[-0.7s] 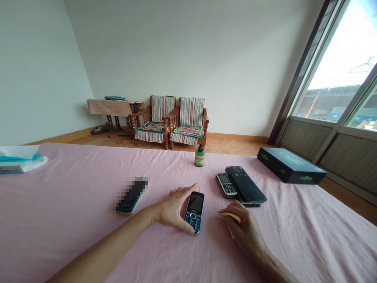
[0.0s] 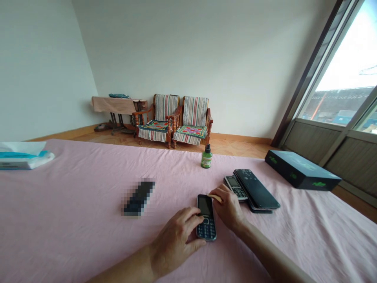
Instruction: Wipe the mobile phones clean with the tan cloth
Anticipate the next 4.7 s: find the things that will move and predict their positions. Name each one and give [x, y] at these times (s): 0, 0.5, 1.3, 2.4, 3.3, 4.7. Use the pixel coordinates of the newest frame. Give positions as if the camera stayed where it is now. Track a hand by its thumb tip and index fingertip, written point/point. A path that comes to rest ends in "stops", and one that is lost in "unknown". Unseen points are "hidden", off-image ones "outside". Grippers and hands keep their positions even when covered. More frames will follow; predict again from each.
tan cloth: [216, 198] [218, 221] [203, 205] [203, 203] [204, 205] [215, 221]
right hand: [216, 198]/[208, 198] [214, 217]/[207, 219] [204, 199]/[203, 207] [209, 204]/[200, 205] [207, 207]/[198, 209] [210, 219]/[206, 227]

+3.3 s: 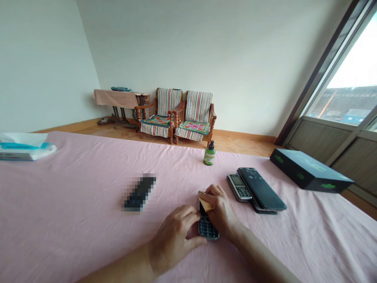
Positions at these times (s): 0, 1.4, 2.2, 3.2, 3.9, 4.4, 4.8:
tan cloth: [206, 204] [218, 221] [222, 220] [211, 222] [222, 221] [226, 224] [225, 226]
left hand: [203, 244]/[206, 224] [204, 243]/[206, 224] [203, 242]/[206, 225] [201, 242]/[201, 228] [204, 243]/[207, 210] stops
right hand: [209, 206]/[200, 208] [212, 218]/[207, 227] [213, 218]/[208, 225] [206, 219]/[202, 228] [216, 218]/[210, 225] [219, 221]/[214, 232] [219, 224]/[213, 233]

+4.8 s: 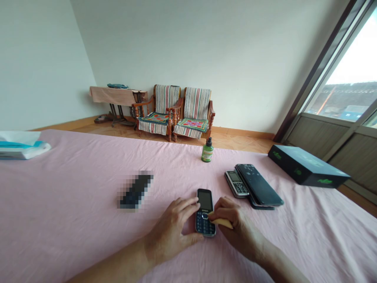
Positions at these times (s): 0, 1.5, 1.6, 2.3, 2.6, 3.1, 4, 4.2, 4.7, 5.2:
tan cloth: [221, 222] [225, 231] [224, 229] [218, 232] [217, 231] [217, 232] [210, 232] [217, 233] [210, 233] [210, 231]
right hand: [216, 221]/[209, 229] [213, 225]/[216, 242] [213, 224]/[215, 240] [212, 226]/[212, 241] [210, 226]/[209, 240] [210, 226]/[204, 235] [213, 228]/[203, 233] [217, 229]/[208, 237] [215, 229]/[207, 237] [212, 227]/[202, 233]

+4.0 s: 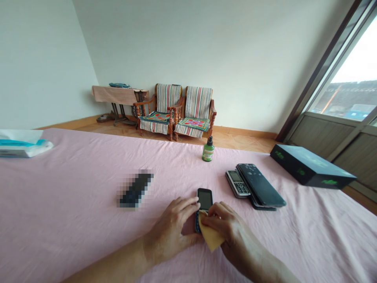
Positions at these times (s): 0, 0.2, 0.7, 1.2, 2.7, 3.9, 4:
tan cloth: [210, 233] [217, 233] [211, 234] [210, 232] [215, 220] [207, 224] [207, 226]
left hand: [201, 239]/[204, 207] [201, 240]/[205, 208] [201, 239]/[203, 208] [201, 239]/[204, 207] [203, 233]/[204, 202] [198, 221]/[205, 223] [197, 221]/[204, 223]
right hand: [214, 228]/[203, 233] [218, 230]/[208, 238] [215, 229]/[207, 237] [212, 227]/[202, 233] [216, 217]/[208, 221] [219, 229]/[200, 221] [218, 229]/[199, 222]

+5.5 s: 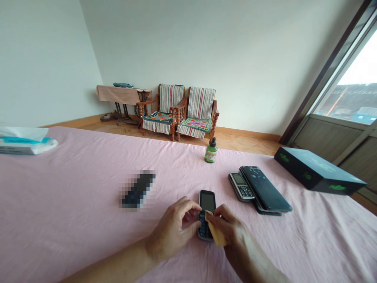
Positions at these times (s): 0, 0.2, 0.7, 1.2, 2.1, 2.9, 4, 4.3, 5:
tan cloth: [216, 231] [215, 228] [219, 230] [220, 227] [211, 228] [216, 235] [222, 235] [221, 235] [231, 234]
left hand: [198, 223]/[203, 216] [200, 231]/[205, 215] [209, 243]/[208, 212] stops
right hand: [217, 227]/[203, 225] [218, 224]/[205, 226] [221, 225]/[209, 230] [219, 224]/[208, 230] [216, 225]/[203, 229] [215, 229]/[206, 240] [223, 235]/[211, 246] [222, 234]/[211, 244] [224, 231]/[218, 246]

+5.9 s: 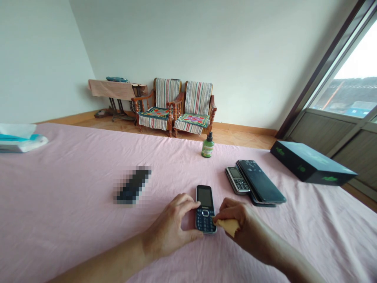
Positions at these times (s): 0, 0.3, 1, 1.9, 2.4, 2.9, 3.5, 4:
tan cloth: [228, 226] [228, 227] [219, 228] [219, 228] [223, 233] [226, 227] [219, 228] [214, 229]
right hand: [222, 223]/[216, 236] [221, 224]/[218, 239] [217, 226]/[208, 237] [214, 224]/[206, 237] [217, 228]/[209, 243] [224, 226]/[213, 235] [220, 227]/[208, 237] [217, 227]/[204, 237]

